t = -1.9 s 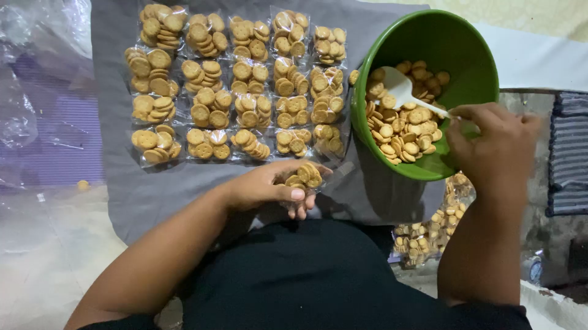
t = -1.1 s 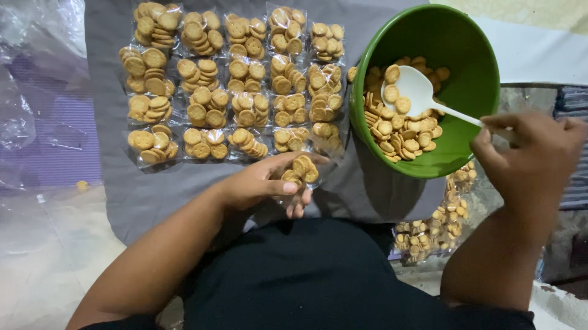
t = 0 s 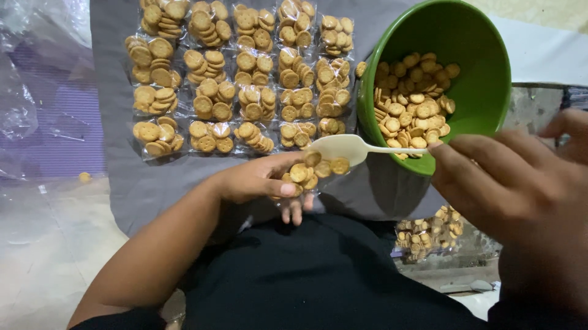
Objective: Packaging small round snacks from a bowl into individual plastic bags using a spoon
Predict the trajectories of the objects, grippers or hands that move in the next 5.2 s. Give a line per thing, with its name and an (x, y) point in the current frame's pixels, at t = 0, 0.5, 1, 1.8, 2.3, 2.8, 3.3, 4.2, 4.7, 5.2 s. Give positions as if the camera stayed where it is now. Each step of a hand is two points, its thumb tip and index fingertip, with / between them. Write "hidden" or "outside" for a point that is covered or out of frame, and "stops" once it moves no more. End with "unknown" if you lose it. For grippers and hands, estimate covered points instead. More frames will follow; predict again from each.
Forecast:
white plastic spoon: (373, 149) (458, 98) (428, 106) stops
clear plastic snack bag: (302, 177) (298, 174) (296, 148) (302, 161) (316, 173) (307, 177) (299, 181) (318, 197) (314, 226) (307, 247)
left hand: (294, 193)/(325, 169) (287, 191)/(325, 172) (295, 156)/(320, 143) (299, 150)/(323, 145) (302, 162)/(331, 150) (305, 169)/(333, 151) (301, 158)/(328, 141) (321, 192)/(331, 175) (312, 204)/(319, 214) (306, 231)/(311, 222)
right hand: (437, 149)/(434, 153) (514, 126)/(511, 111) (421, 160)/(424, 162) (301, 188)/(308, 177) (318, 178)/(313, 168) (321, 172)/(314, 170) (310, 174)/(307, 168) (330, 173)/(322, 166) (328, 199)/(315, 196) (322, 242)/(314, 235)

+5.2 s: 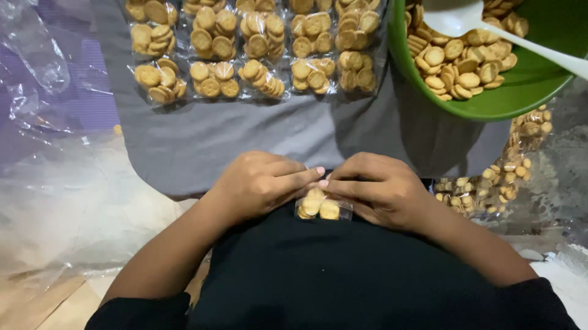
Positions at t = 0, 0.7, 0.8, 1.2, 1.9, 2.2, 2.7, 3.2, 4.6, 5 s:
clear plastic snack bag: (322, 204) (321, 179) (317, 176) (175, 124) (181, 127) (179, 125) stops
clear plastic snack bag: hidden hidden hidden hidden hidden hidden hidden hidden outside (50, 114)
left hand: (313, 185)/(320, 176) (310, 192)/(312, 173) (307, 187)/(308, 169) (152, 121)/(161, 118) (158, 132)/(167, 133) (189, 154)/(163, 114) (110, 69)/(88, 60) (121, 54)/(84, 45) outside outside
right hand: (330, 197)/(321, 189) (335, 184)/(328, 171) (331, 183)/(327, 166) (344, 168)/(336, 147) (341, 160)/(336, 140) (347, 151)/(342, 136) (345, 144)/(345, 135) (339, 139)/(339, 135) (343, 139)/(340, 136) (342, 156)/(340, 137)

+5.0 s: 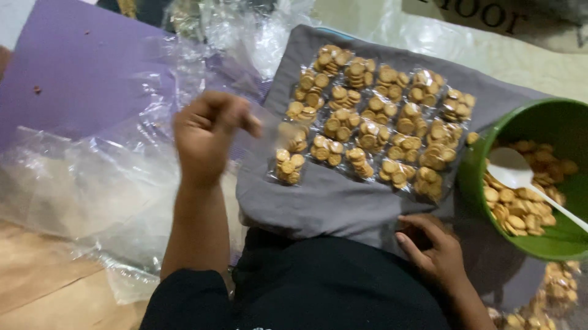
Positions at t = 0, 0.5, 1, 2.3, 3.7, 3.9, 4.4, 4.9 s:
clear plastic snack bag: (268, 133) (445, 228) (433, 231) (421, 221) (420, 225) (420, 236) (415, 232) (422, 235)
left hand: (244, 102)/(244, 109) (429, 231)/(426, 221) (423, 229)/(423, 228) (426, 202)/(421, 216) (420, 231)/(428, 217) (424, 228)/(435, 227) (423, 224)/(429, 236) (410, 246)/(413, 246)
right hand: (398, 237)/(400, 221) (469, 255)/(463, 249) (446, 239)/(452, 225) (448, 226)/(445, 208) (433, 234)/(432, 227) (442, 237)/(436, 230) (426, 252)/(417, 234) (430, 269)/(417, 236)

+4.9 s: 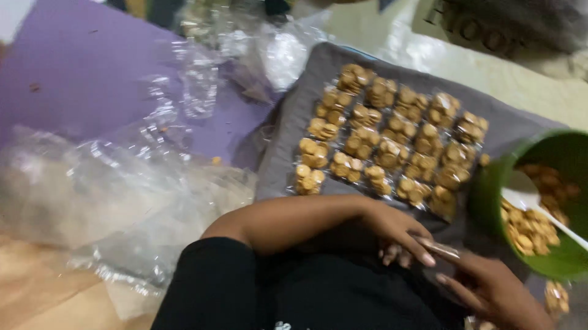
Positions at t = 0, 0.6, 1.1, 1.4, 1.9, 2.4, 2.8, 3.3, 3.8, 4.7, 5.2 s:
white plastic spoon: (542, 212) (542, 212) (534, 207) (575, 188) (520, 198) (552, 209) (515, 215) (487, 204) (573, 191) (539, 199) (546, 214)
clear plastic snack bag: (436, 250) (422, 247) (426, 228) (431, 217) (426, 216) (432, 211) (425, 213) (421, 214) (426, 206) (421, 209) (421, 207)
left hand: (431, 262)/(428, 261) (423, 251)/(418, 253) (434, 238)/(427, 240) (437, 225)/(435, 231) (432, 222)/(434, 225) (444, 223)/(443, 222) (434, 226)/(440, 222) (439, 231)/(444, 226) (436, 230)/(443, 222) (439, 231)/(444, 221) (441, 223)/(442, 213)
right hand: (441, 283)/(429, 250) (431, 274)/(418, 247) (566, 231)/(570, 219) outside (553, 221)/(557, 213) outside (566, 246)/(561, 230) (532, 234)/(533, 221) outside (574, 223)/(570, 214) (585, 240)/(587, 232)

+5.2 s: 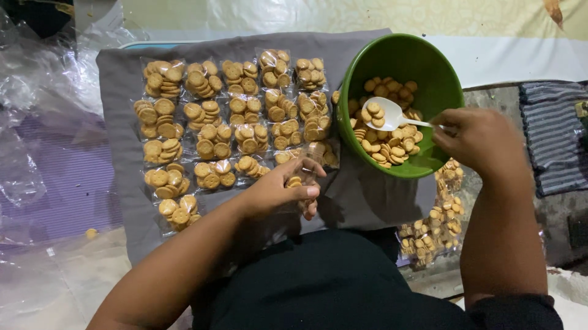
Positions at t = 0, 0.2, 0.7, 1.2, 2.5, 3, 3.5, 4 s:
white plastic spoon: (406, 121) (406, 121) (366, 144) (399, 100) (405, 113) (347, 150) (406, 102) (392, 119)
clear plastic snack bag: (300, 184) (299, 184) (300, 187) (297, 182) (293, 187) (293, 189) (292, 176) (285, 173)
left hand: (319, 192)/(322, 176) (319, 193)/(321, 176) (318, 199)/(327, 180) (317, 202)/(323, 184) (316, 188)/(321, 168) (318, 194)/(321, 177) (316, 193)/(316, 171) (307, 180)/(309, 160)
right hand: (436, 132)/(436, 122) (440, 133)/(438, 123) (398, 154)/(401, 147) (431, 107)/(439, 110) (437, 127)/(435, 121) (384, 156)/(387, 158) (444, 117)/(443, 119) (422, 133)/(426, 118)

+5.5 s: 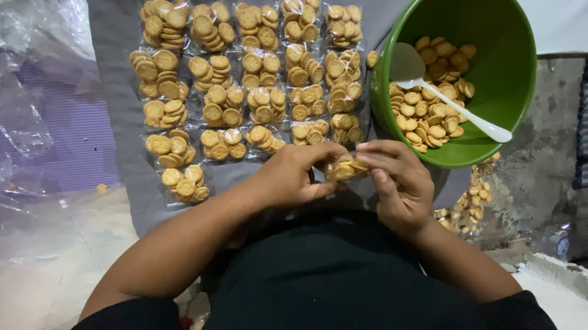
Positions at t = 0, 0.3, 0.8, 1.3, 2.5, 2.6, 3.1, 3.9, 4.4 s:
clear plastic snack bag: (346, 169) (351, 167) (357, 174) (342, 178) (335, 236) (332, 240) (330, 244) (236, 189) (227, 181)
left hand: (342, 185)/(349, 153) (348, 190)/(352, 155) (338, 167)/(343, 164) (343, 163)/(345, 159) (316, 220)/(320, 223) (311, 227)/(310, 229) (328, 269)/(323, 239) (230, 173)/(222, 170) (225, 187)/(227, 187)
right hand: (377, 167)/(361, 156) (380, 165)/(363, 153) (390, 164)/(371, 150) (351, 167)/(345, 156) (346, 229)/(334, 216) (345, 230)/(332, 224) (347, 256)/(337, 235) (335, 222)/(325, 199) (340, 200)/(336, 191)

